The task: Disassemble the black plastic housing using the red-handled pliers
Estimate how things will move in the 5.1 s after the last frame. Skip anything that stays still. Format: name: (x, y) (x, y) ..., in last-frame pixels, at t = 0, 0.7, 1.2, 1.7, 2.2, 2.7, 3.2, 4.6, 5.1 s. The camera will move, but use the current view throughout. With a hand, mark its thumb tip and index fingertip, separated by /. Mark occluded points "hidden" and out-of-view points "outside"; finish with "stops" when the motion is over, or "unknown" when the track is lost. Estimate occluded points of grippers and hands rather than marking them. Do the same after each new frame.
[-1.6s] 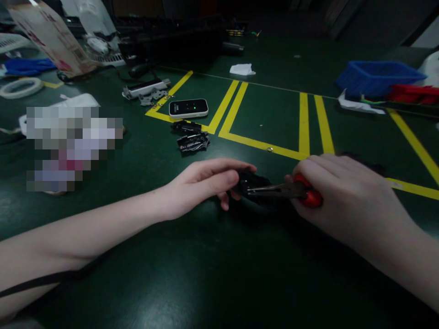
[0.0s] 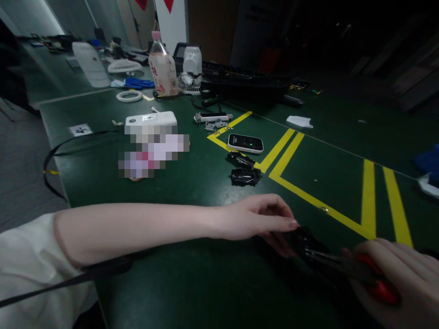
black plastic housing: (311, 250) (302, 271) (310, 262) (307, 246) (301, 249) (308, 253) (296, 254) (297, 273) (299, 264)
red-handled pliers: hidden hidden (384, 289) (374, 274) (365, 274) (369, 277) (365, 282) (375, 288) (382, 287)
left hand: (298, 228)/(294, 223) (310, 252)/(317, 247) (311, 243)/(330, 234) (301, 239)/(319, 212) (300, 273)/(314, 218) (312, 261)/(323, 228) (306, 228)/(314, 230) (327, 253)/(318, 240) (338, 308)/(318, 229)

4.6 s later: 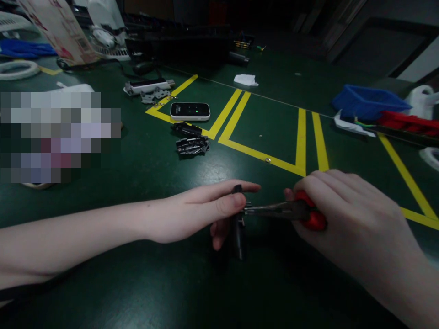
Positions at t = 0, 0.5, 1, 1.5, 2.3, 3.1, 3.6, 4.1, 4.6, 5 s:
black plastic housing: (238, 222) (238, 213) (236, 210) (233, 204) (236, 206) (233, 199) (223, 203) (220, 211) (228, 221) (231, 227)
red-handled pliers: (300, 210) (304, 207) (302, 205) (301, 208) (300, 208) (305, 203) (340, 178) (289, 180) (361, 191) (360, 193)
left hand: (254, 195)/(259, 186) (262, 242)/(257, 176) (255, 247)/(269, 188) (245, 189)/(256, 235) (247, 190)/(259, 234) (234, 170)/(257, 177) (238, 174)/(239, 213) (245, 184)/(252, 197) (224, 255)/(247, 211) (225, 249)/(245, 221)
right hand: (297, 199)/(300, 208) (301, 190)/(303, 198) (300, 195)/(301, 202) (296, 200)/(302, 207) (296, 196)/(302, 207) (293, 194)/(301, 196) (288, 192)/(303, 170) (275, 204)/(290, 174) (346, 207)/(336, 191) (353, 206)/(339, 188)

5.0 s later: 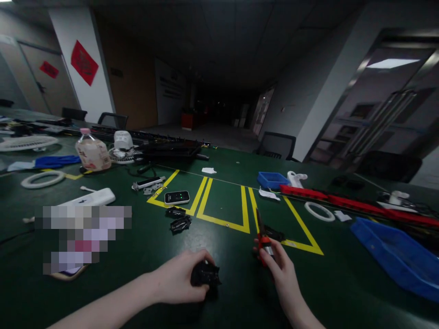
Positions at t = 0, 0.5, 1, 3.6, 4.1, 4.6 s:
black plastic housing: (206, 275) (207, 278) (208, 282) (198, 274) (196, 281) (196, 283)
red-handled pliers: (263, 238) (250, 246) (233, 268) hidden hidden (250, 307)
left hand: (203, 290)/(213, 269) (204, 297)/(216, 263) (203, 263)/(212, 253) (206, 291)/(206, 276) (203, 305)/(207, 284) (200, 326)/(205, 283)
right hand: (260, 246)/(257, 236) (250, 259)/(253, 241) (243, 279)/(241, 257) unknown

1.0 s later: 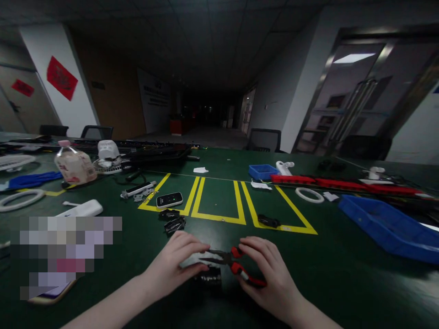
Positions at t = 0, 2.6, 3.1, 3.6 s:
black plastic housing: (208, 276) (197, 270) (195, 278) (195, 280)
red-handled pliers: (231, 259) hidden hidden (253, 296)
left hand: (201, 259)/(209, 247) (207, 286)/(206, 272) (205, 302)/(207, 280) (203, 324)/(206, 279)

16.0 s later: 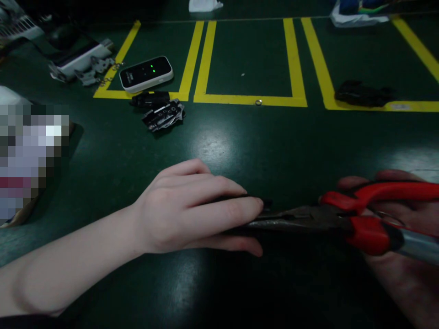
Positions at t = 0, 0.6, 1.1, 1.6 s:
black plastic housing: (237, 216) (230, 219) (236, 206) (235, 204)
left hand: (244, 238)/(258, 206) (259, 244)/(267, 202) (261, 240)/(267, 189) (261, 241)/(269, 195)

